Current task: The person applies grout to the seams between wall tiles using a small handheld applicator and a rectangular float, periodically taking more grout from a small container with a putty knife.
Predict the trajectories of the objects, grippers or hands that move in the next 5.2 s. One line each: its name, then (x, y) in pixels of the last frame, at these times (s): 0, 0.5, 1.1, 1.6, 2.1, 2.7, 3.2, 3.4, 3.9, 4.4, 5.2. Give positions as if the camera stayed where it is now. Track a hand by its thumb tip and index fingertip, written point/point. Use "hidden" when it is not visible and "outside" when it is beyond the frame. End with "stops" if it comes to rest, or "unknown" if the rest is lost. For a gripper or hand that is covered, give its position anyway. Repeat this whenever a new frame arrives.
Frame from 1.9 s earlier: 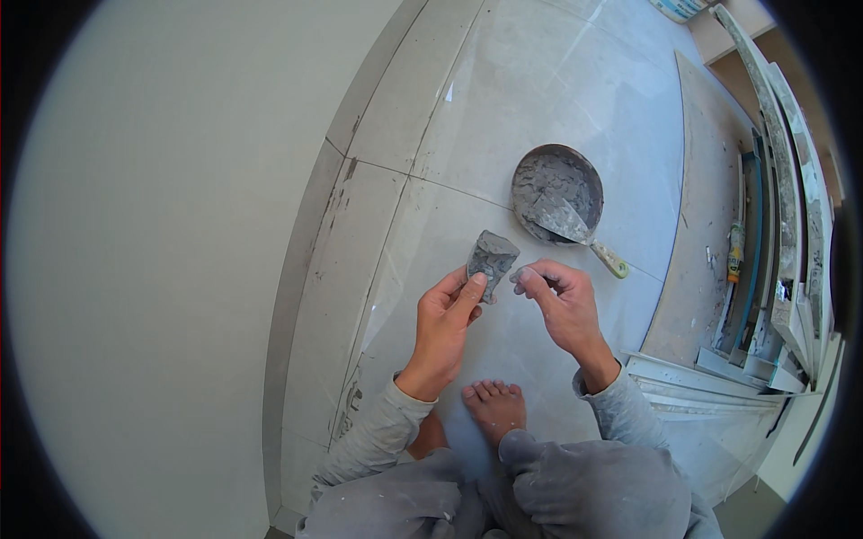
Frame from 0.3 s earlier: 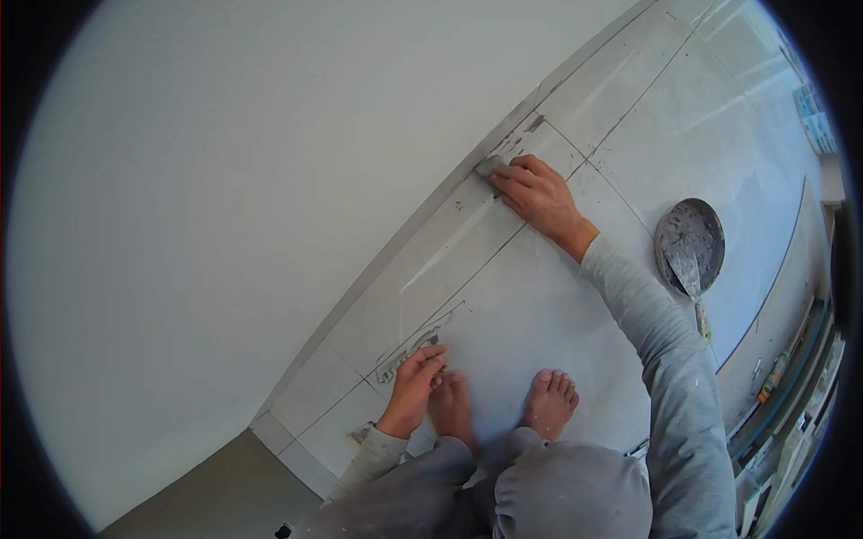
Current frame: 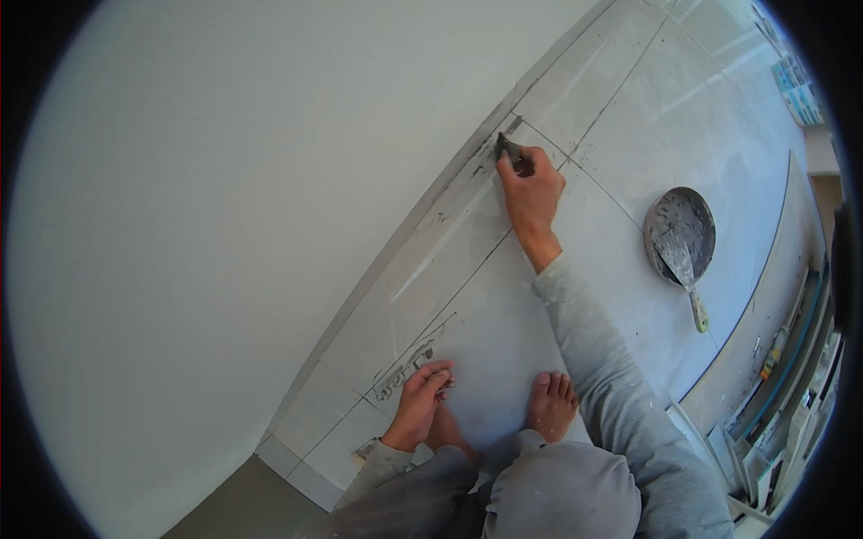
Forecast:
small grey rubber grout applicator: (510, 150) (498, 152) (452, 189) (480, 153) (500, 140) (506, 125) (458, 190) (523, 105) (399, 253) (425, 231) (411, 249)
left hand: (443, 373)/(452, 365) (422, 362)/(431, 353) (426, 352)/(436, 348) (368, 342)/(372, 335) (348, 357)/(349, 351) (351, 347)/(352, 339) (346, 342)/(345, 335) (340, 362)/(339, 356) (331, 353)/(331, 348) (334, 355)/(335, 352) (352, 351)/(354, 347)
right hand: (500, 161)/(512, 153) (491, 165)/(499, 145) (461, 202)/(459, 197) (486, 167)/(490, 155) (495, 148)/(505, 142) (513, 146)/(520, 126) (463, 201)/(467, 185) (527, 117)/(534, 103) (406, 269)/(406, 255) (424, 253)/(422, 238) (428, 263)/(423, 250)

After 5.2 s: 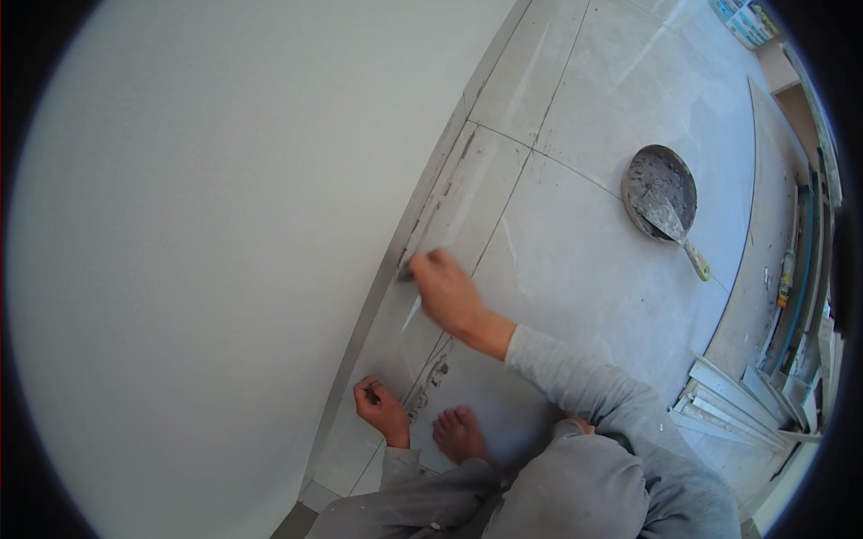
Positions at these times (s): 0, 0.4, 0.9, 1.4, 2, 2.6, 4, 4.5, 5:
small grey rubber grout applicator: (407, 272) (415, 254) (413, 252) (543, 241) (642, 234) (672, 229) (529, 201) (433, 216) (444, 199)
round metal pan of grout: (659, 193) (659, 193) (659, 193) (659, 193) (659, 193) (669, 210) stops
left hand: (374, 382)/(375, 378) (382, 378)/(384, 375) (386, 369)/(387, 365) (484, 312)/(487, 306) (616, 211)/(614, 210) (626, 207)/(620, 207) (515, 324)/(517, 312) (402, 437)/(399, 430) (351, 474)/(347, 468)
right hand: (427, 282)/(420, 271) (423, 266)/(421, 260) (429, 261)/(423, 250) (555, 243)/(552, 236) (646, 251)/(645, 233) (670, 247)/(676, 226) (532, 205)/(532, 190) (442, 226)/(435, 208) (456, 207)/(450, 190)

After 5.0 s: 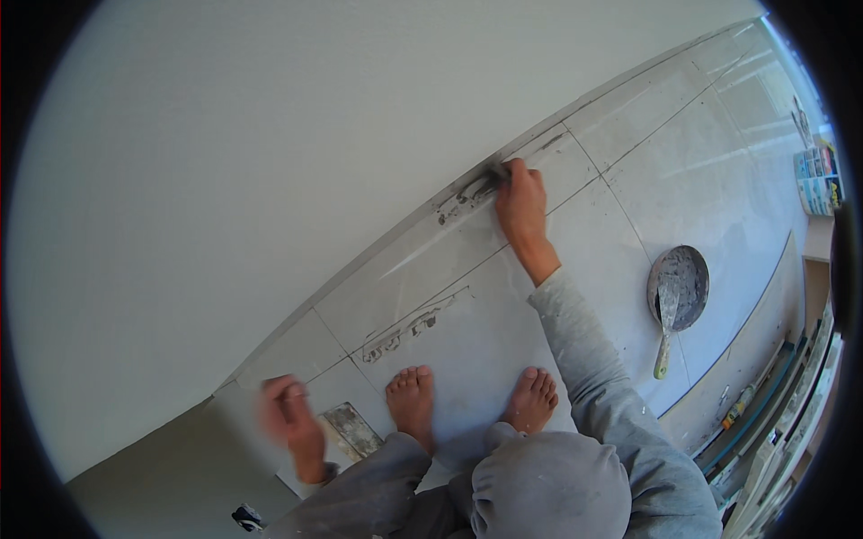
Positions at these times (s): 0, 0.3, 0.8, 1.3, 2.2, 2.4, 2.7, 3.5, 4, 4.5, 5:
small grey rubber grout applicator: (499, 172) (477, 199) (469, 196) (469, 194) (440, 224) (445, 213) (382, 267) (435, 226) (530, 155) (375, 264) (408, 242)
left hand: (291, 387)/(289, 380) (188, 442)/(189, 423) (424, 379)/(416, 374) (417, 379)/(412, 374) (274, 431)/(272, 417) (328, 418)/(325, 407) (323, 406)/(323, 396) (311, 380)/(312, 373) (311, 381)/(312, 374) (315, 376)/(313, 367) (304, 395)/(293, 385)
right hand: (506, 185)/(508, 167) (478, 209)/(481, 194) (475, 204)/(474, 187) (475, 202)/(472, 187) (443, 236)/(439, 218) (449, 226)/(447, 205) (389, 274)/(381, 259) (441, 233)/(448, 218) (533, 163)/(542, 146) (389, 276)/(383, 260) (414, 250)/(414, 238)

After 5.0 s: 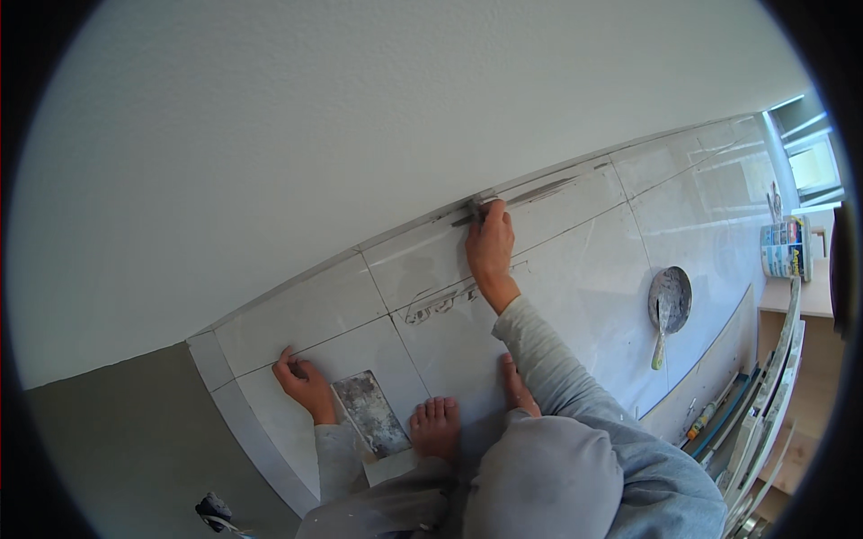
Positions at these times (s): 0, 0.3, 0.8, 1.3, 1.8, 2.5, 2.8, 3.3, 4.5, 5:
small grey rubber grout applicator: (479, 210) (432, 232) (441, 222) (585, 172) (416, 233) (431, 229) (468, 255) (483, 272) (565, 270) (569, 269)
putty knife with green handle: (662, 326) (662, 326) (662, 326) (662, 326) (662, 326) (662, 326) (662, 326) (662, 326) (603, 310) (583, 296)
left hand: (300, 361)/(290, 347) (287, 362)/(276, 349) (295, 360)/(283, 345) (294, 359)/(284, 344) (291, 361)/(280, 346) (294, 363)/(283, 348) (388, 327)/(383, 314) (488, 282)/(491, 280) (561, 281)/(556, 271) (569, 289)/(563, 275)
right hand: (481, 219)/(487, 207) (440, 242)/(444, 227) (453, 234)/(457, 221) (586, 179)/(596, 164) (426, 241)/(432, 223) (438, 241)/(438, 227) (478, 256)/(472, 257) (566, 311)/(567, 285) (625, 340)/(617, 326) (601, 339)/(596, 325)

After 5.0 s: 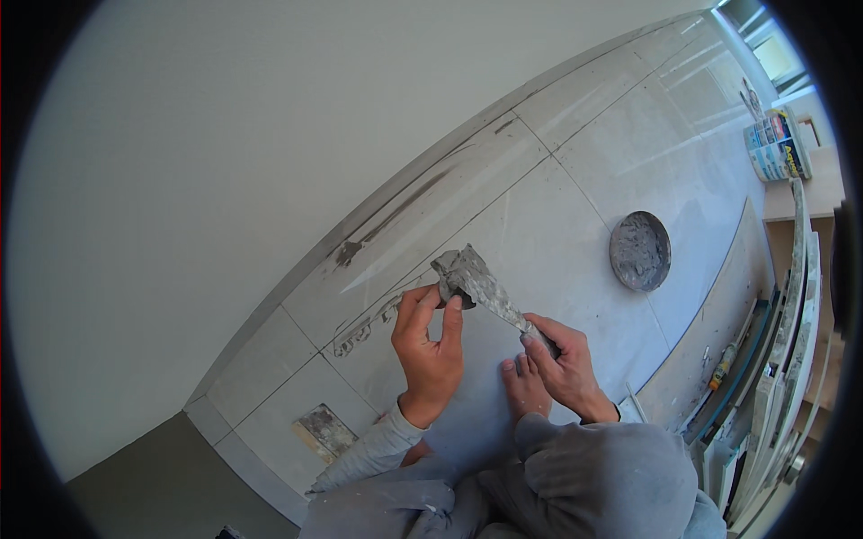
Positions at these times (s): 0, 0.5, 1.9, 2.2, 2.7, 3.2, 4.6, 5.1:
small grey rubber grout applicator: (452, 278) (461, 292) (420, 296) (401, 304) (458, 318) (471, 320) (543, 277) (542, 275)
putty knife with green handle: (494, 296) (532, 284) (634, 264) (669, 263) (661, 269) (590, 244) (561, 239) (561, 239)
round metal pan of grout: (641, 251) (641, 251) (641, 251) (647, 256) (637, 253) (556, 254) (527, 259) (527, 259)
left hand: (455, 302)/(447, 286) (438, 292)/(452, 285) (402, 301)/(418, 288) (387, 314)/(392, 307) (452, 322)/(455, 316) (464, 324)/(466, 320) (516, 328)/(508, 304) (489, 332)/(485, 306)
right hand: (526, 341)/(522, 323) (541, 332)/(548, 308) (627, 299)/(634, 274) (659, 286)/(670, 272) (663, 279)/(673, 266) (597, 260)/(599, 233) (544, 287)/(540, 270) (548, 282)/(543, 274)

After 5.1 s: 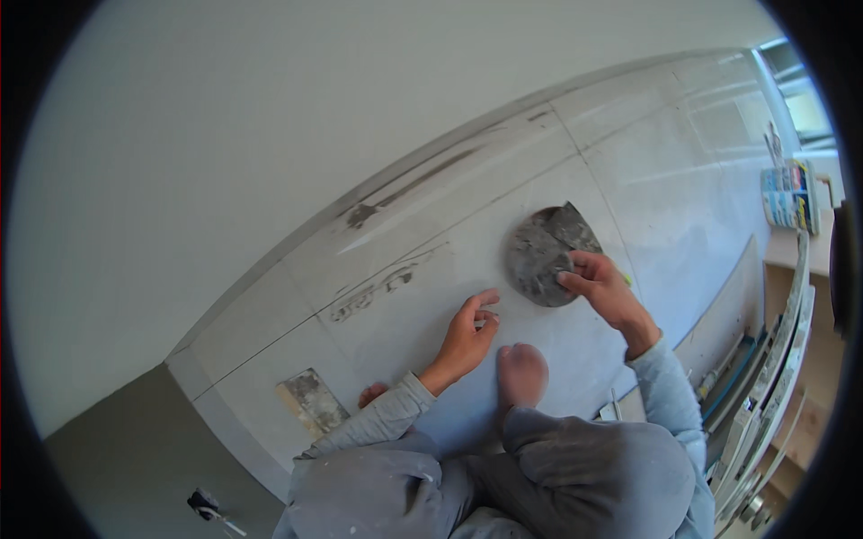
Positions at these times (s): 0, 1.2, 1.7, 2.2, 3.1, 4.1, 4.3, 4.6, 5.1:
small grey rubber grout applicator: (557, 271) (301, 268) (319, 246) (386, 201) (294, 260) (357, 223) (355, 217) (289, 262) (325, 235)
left hand: (493, 317)/(492, 290) (261, 370)/(258, 367) (260, 370)/(259, 367) (262, 369)/(261, 366) (262, 371)/(260, 369) (258, 372)/(258, 370) stops
right hand: (562, 278)/(557, 269) (321, 275)/(296, 271) (337, 258)/(317, 250) (400, 207)/(390, 187) (303, 266)/(295, 253) (357, 237)/(355, 221) (355, 234)/(353, 221) (305, 271)/(301, 257) (342, 246)/(338, 233)

